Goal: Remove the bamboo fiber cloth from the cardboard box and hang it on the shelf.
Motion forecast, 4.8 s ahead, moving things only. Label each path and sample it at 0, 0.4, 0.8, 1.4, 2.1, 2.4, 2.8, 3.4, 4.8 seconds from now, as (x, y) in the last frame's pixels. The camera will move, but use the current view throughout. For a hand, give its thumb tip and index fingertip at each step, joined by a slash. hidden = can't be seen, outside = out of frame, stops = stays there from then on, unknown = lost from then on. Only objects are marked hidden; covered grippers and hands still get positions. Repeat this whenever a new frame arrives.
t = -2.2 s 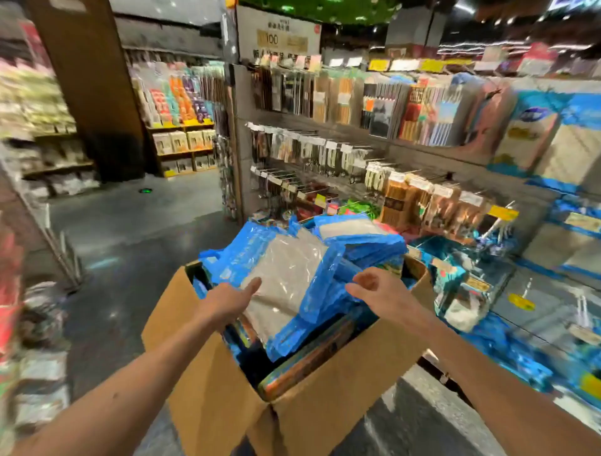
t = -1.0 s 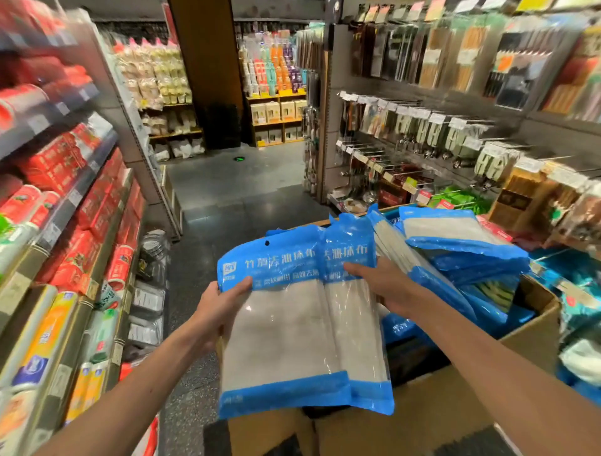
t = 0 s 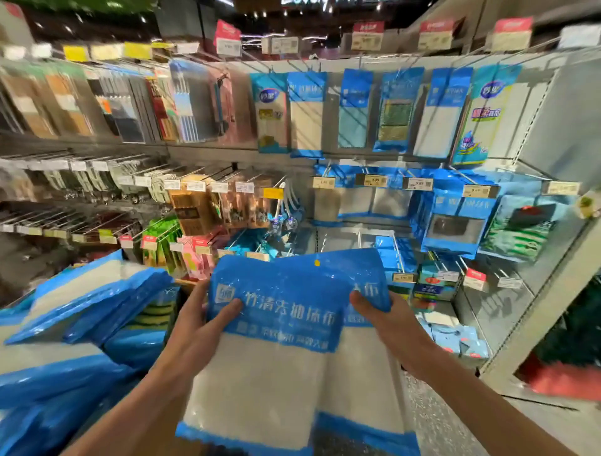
blue pack of bamboo fiber cloths: (266, 355) (336, 296) (340, 255) (354, 224) (353, 232) (356, 226) (362, 217) (358, 212) (368, 190)
blue pack of bamboo fiber cloths: (364, 353) (403, 289) (387, 244) (390, 218) (408, 215) (407, 225) (406, 222) (399, 213) (384, 212)
left hand: (240, 303)/(234, 283) (318, 256)/(315, 248) (329, 220)/(329, 224) (354, 203)/(347, 207) (358, 204)/(360, 188) (360, 203)/(361, 183) (361, 189)/(365, 167) (361, 190)/(369, 170) (354, 190)/(365, 168)
right hand: (351, 292)/(350, 298) (385, 259)/(388, 253) (375, 229)/(378, 227) (388, 213)/(388, 211) (413, 205)/(414, 205) (413, 216)/(415, 215) (410, 215)/(411, 215) (404, 211)/(404, 211) (390, 212)/(392, 209)

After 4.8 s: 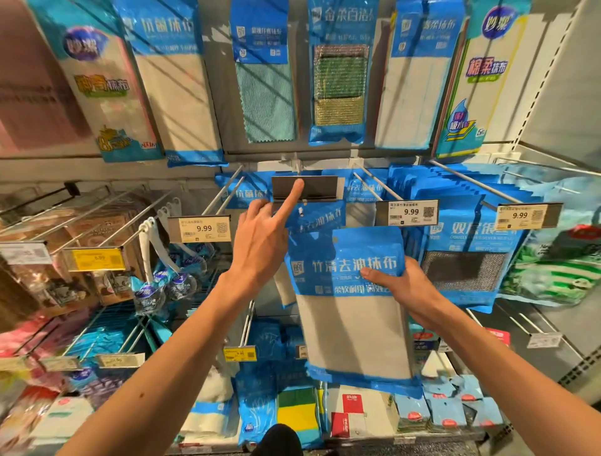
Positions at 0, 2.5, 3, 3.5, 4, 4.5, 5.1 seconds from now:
blue pack of bamboo fiber cloths: (352, 308) (294, 217) stops
hinged 9.99 price tag holder: (308, 188) (304, 224) stops
left hand: (276, 225)/(291, 175) (267, 215)/(262, 212) (273, 258)/(267, 263) outside unknown

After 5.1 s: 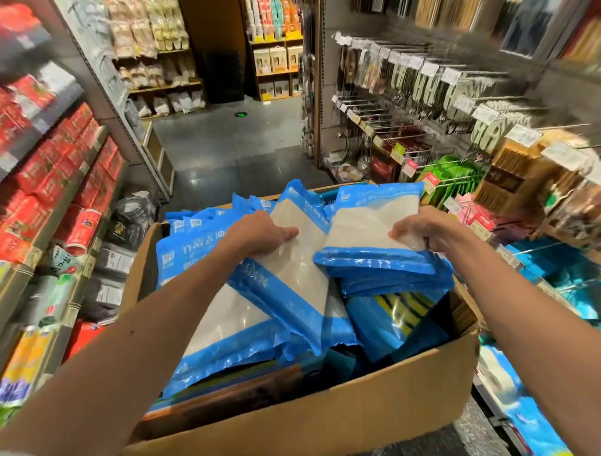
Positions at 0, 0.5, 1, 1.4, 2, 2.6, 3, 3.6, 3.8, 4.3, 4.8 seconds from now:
long blue pack of antibacterial cloths: (296, 268) (233, 265) (477, 395) outside outside outside outside outside outside outside outside
blue pack of bamboo fiber cloths: (374, 230) (394, 266) outside outside outside outside outside outside outside outside outside
left hand: (296, 227)/(262, 221) (236, 223)/(222, 221) (424, 390)/(407, 335) outside outside outside outside outside outside outside outside
right hand: (389, 238)/(395, 232) (410, 229)/(416, 228) outside unknown

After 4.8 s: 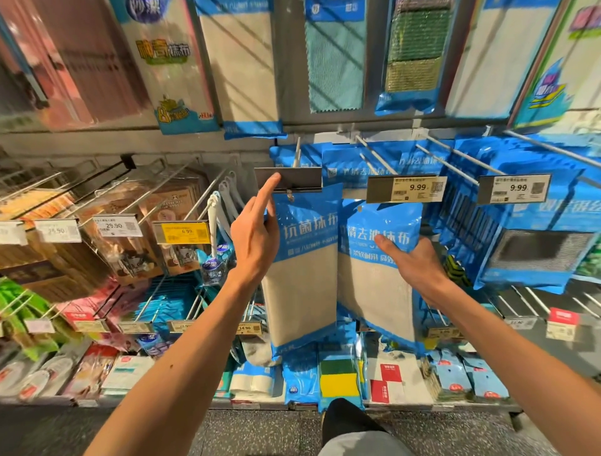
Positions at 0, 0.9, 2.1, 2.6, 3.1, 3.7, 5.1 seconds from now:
long blue pack of antibacterial cloths: (302, 268) (301, 247) (301, 225) stops
blue pack of bamboo fiber cloths: (379, 271) (368, 275) (457, 291) (569, 270) (582, 235) (552, 221) (415, 196)
hinged 9.99 price tag holder: (288, 179) (291, 205) stops
hinged 9.99 price tag holder: (515, 189) (515, 189) (515, 189) (515, 189) (515, 171) (505, 164) (501, 186)
left hand: (267, 203)/(272, 174) (288, 236)/(271, 225) (404, 258)/(408, 257) (501, 231)/(479, 215) (504, 209)/(501, 181) (471, 191)/(481, 163) (391, 187)/(382, 171)
right hand: (379, 234)/(378, 234) (375, 243)/(375, 245) (476, 264)/(468, 260) (545, 230)/(540, 236) (534, 201)/(534, 208) (502, 181)/(509, 192) (438, 173)/(461, 177)

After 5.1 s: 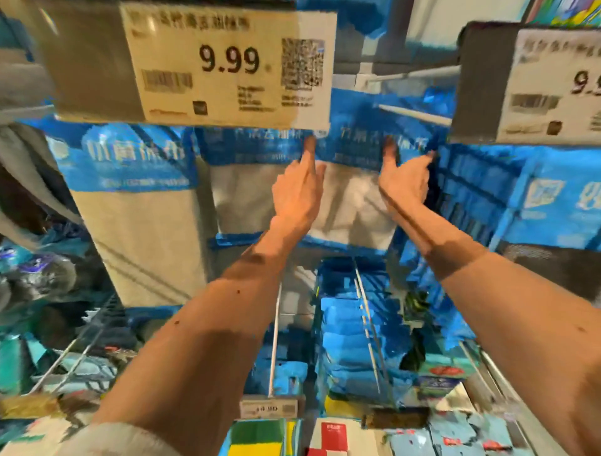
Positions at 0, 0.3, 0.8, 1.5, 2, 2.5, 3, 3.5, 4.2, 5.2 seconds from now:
left hand: (319, 162)/(307, 136) (320, 161)/(308, 151) (236, 357)/(227, 328) unknown
right hand: (393, 141)/(432, 153) (390, 150)/(392, 167) (342, 364)/(374, 343) unknown

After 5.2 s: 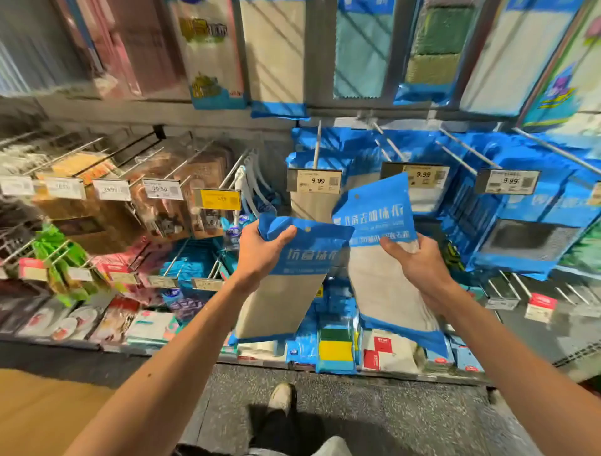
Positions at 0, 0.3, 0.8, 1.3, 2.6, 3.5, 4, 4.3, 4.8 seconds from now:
long blue pack of antibacterial cloths: (289, 280) (297, 264) (302, 237) (303, 234) (311, 202) (316, 188) stops
blue pack of bamboo fiber cloths: (387, 261) (391, 255) (394, 244) (389, 246) (359, 241) (377, 292) (441, 294) (471, 267) (480, 247)
hinged 9.99 price tag holder: (314, 181) (314, 181) (314, 164) (315, 161) (315, 184) stops
left hand: (293, 229)/(289, 229) (304, 221)/(299, 208) (301, 193)/(297, 158) (299, 182)/(293, 150) (298, 178)/(294, 174) (357, 249)/(352, 245) (434, 255)/(433, 246) (464, 229)/(458, 228) (469, 209)/(473, 201)
right hand: (382, 237)/(382, 233) (386, 230)/(388, 223) (393, 232)/(396, 223) (388, 233)/(390, 224) (365, 229)/(366, 224) (398, 267)/(397, 267) (493, 259)/(493, 254) (510, 239)/(512, 237) (513, 221)/(509, 219)

